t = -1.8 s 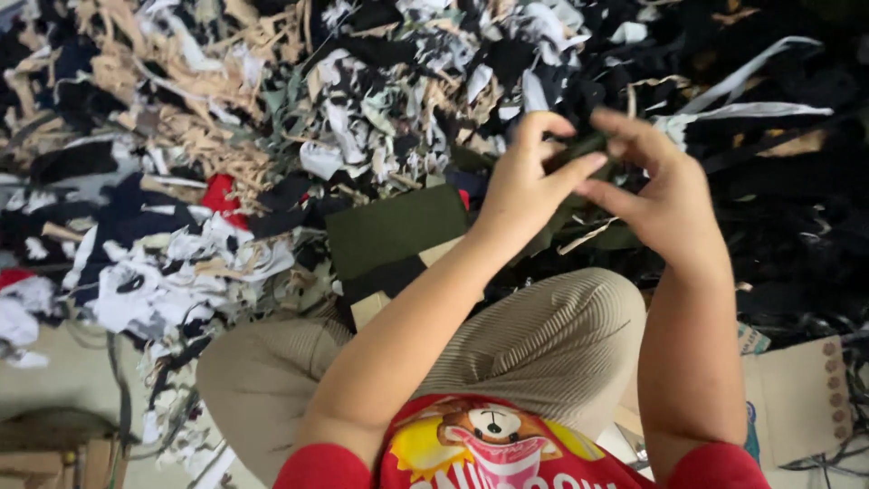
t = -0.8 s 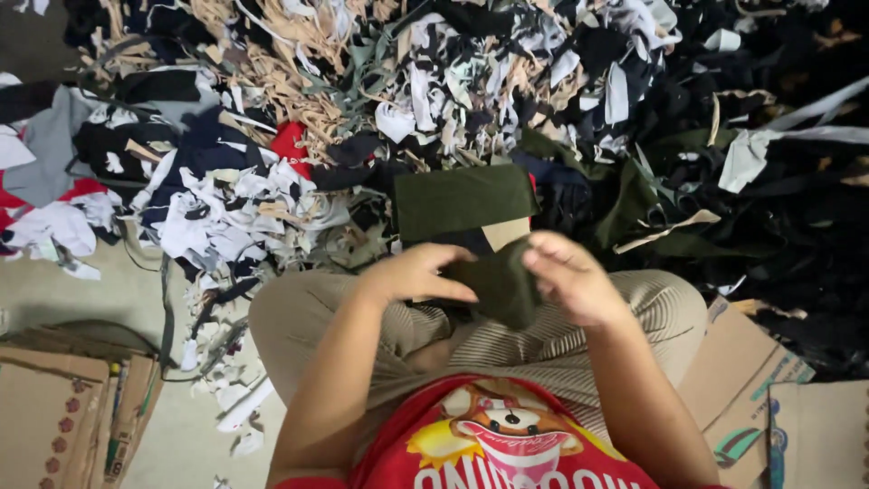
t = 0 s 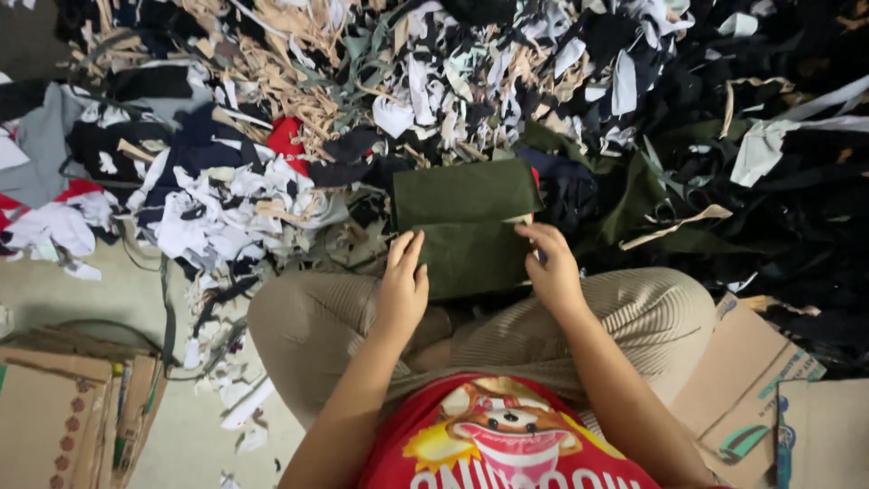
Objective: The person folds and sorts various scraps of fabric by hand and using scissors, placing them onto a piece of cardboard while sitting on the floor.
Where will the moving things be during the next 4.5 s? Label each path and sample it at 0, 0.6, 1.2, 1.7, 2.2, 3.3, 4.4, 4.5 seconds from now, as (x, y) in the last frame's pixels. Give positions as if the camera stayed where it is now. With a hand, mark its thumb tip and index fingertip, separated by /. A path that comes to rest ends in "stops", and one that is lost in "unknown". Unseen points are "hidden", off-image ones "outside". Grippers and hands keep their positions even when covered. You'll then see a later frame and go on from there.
short olive green fabric piece: (472, 258) (469, 259) (474, 247) (455, 248) stops
long tapered olive green fabric piece: (633, 201) (633, 201) (633, 201) (616, 210) (670, 157) (477, 258) (553, 236) (608, 223)
left hand: (422, 267)/(423, 232) (410, 261)/(407, 230) (467, 273)/(462, 231) (534, 242)/(533, 209) (662, 169)/(634, 180) (373, 268)/(364, 263) (447, 276)/(446, 216) (491, 266)/(482, 195)
right hand: (531, 258)/(518, 228) (523, 266)/(514, 233) (466, 263)/(483, 222) (606, 188)/(629, 208) (721, 146)/(688, 137) (578, 243)/(577, 250) (723, 234)/(713, 224) (740, 264)/(733, 264)

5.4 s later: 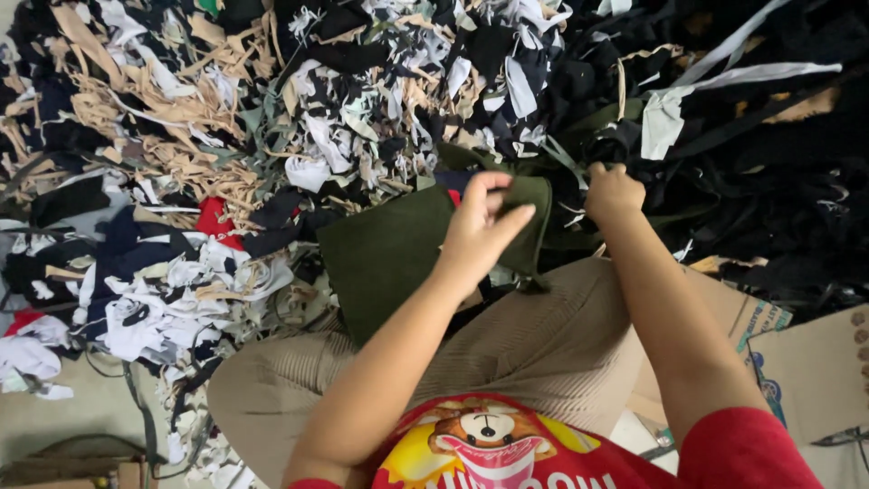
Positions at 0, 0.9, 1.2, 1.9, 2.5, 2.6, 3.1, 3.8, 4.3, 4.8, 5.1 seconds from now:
long tapered olive green fabric piece: (523, 217) (522, 236) (522, 256) (535, 263) (541, 264) (544, 266) (523, 245) (396, 255) (432, 266) (448, 247) (451, 245)
black-handled scissors: (577, 174) (597, 269) (572, 266) (568, 273) (568, 266) (570, 268) (607, 149) (596, 175) stops
left hand: (534, 214)/(515, 183) (549, 246)/(558, 199) (556, 270)/(551, 261) (547, 280)/(514, 287) (556, 289)/(498, 290) (562, 290)/(526, 279) (571, 173)/(541, 98) (311, 215)/(301, 200) (401, 177)/(392, 168) (428, 157)/(425, 157) (423, 157)/(422, 158)
right hand: (590, 194)/(595, 173) (639, 299)/(581, 277) (632, 291)/(561, 276) (627, 309)/(540, 257) (654, 271)/(557, 325) (641, 270)/(539, 265) (606, 172)/(609, 159) (486, 276)/(470, 261) (470, 314)/(479, 306) (486, 303)/(494, 289) (492, 303)/(500, 283)

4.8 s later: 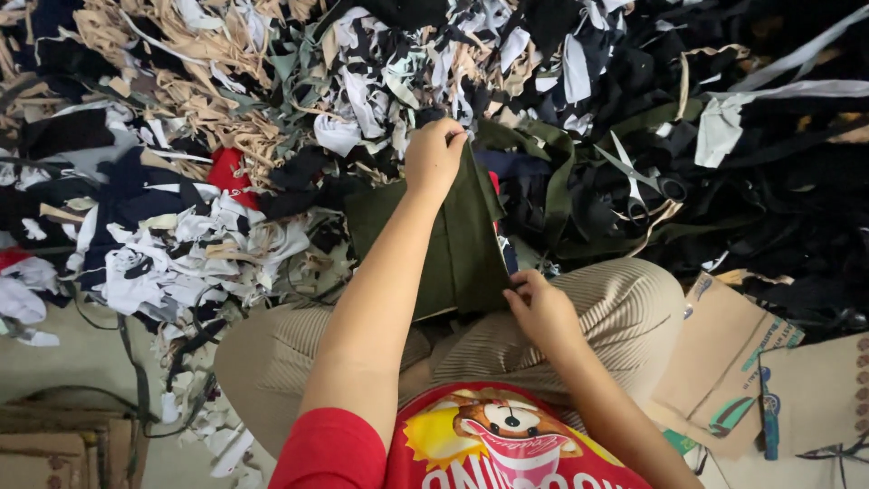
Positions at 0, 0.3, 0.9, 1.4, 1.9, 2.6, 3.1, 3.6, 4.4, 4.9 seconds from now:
long tapered olive green fabric piece: (475, 234) (475, 230) (474, 227) (465, 204) (466, 219) (469, 247) stops
olive green fabric offcut: (559, 183) (559, 183) (559, 183) (559, 183) (559, 183) (559, 183) (562, 181) (538, 137) (530, 144) (530, 144)
clump of white and gray scraps: hidden hidden hidden (423, 124) (423, 124) (423, 124) (423, 124) (423, 124) (423, 124) (396, 110)
left hand: (466, 137)/(462, 136) (457, 135)/(455, 136) (465, 133)/(462, 134) (414, 265)/(384, 233) (419, 271)/(389, 237) (377, 272)/(364, 265) (343, 256)/(332, 248) (463, 267)/(455, 232) (463, 270)/(454, 231) (439, 235)/(426, 208)
right hand: (506, 295)/(514, 282) (512, 295)/(521, 276) (503, 299)/(519, 278) (434, 224)/(442, 187) (429, 230)/(447, 188) (480, 232)/(497, 214) (563, 184)/(567, 176) (507, 154)/(495, 148) (429, 118)/(445, 114) (397, 133)/(385, 130)

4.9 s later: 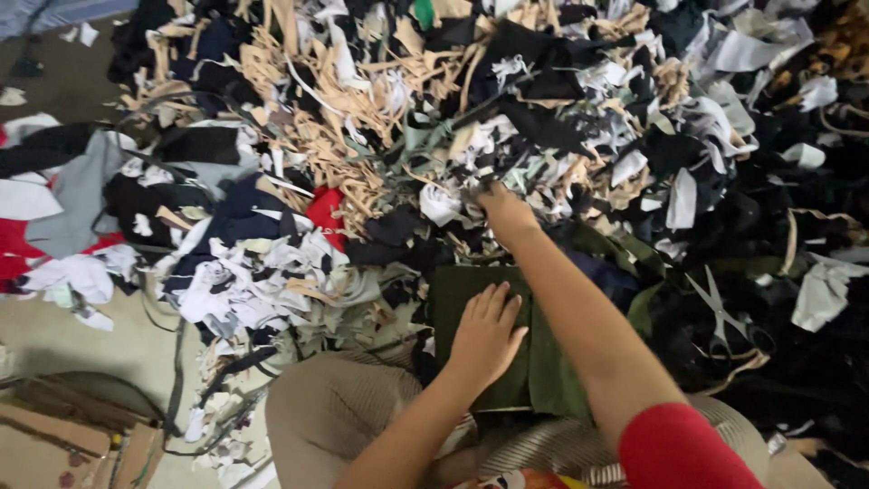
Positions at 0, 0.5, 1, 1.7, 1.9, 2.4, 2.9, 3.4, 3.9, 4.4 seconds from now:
clump of white and gray scraps: (500, 193) (559, 151) (625, 204) (563, 205) (566, 206) (565, 291) stops
dark gray fabric strip: hidden hidden hidden hidden (524, 187) (546, 286) (512, 291) (512, 292) (518, 288) (521, 288)
left hand: (524, 329)/(518, 299) (515, 319)/(509, 293) (567, 259)/(489, 169) (520, 200)/(508, 140) (524, 183)/(518, 165) (539, 271)/(521, 300) (470, 295)/(465, 276) (456, 279)/(446, 290) (511, 325)/(506, 285) (514, 325)/(503, 286)
right hand: (495, 214)/(483, 207) (605, 115)/(594, 102) (709, 111)/(719, 99) (580, 180)/(564, 163) (580, 174)/(570, 157) (522, 291)/(505, 253) (554, 274)/(556, 265) (563, 284)/(573, 284) (516, 311)/(525, 273) (523, 283)/(521, 263)

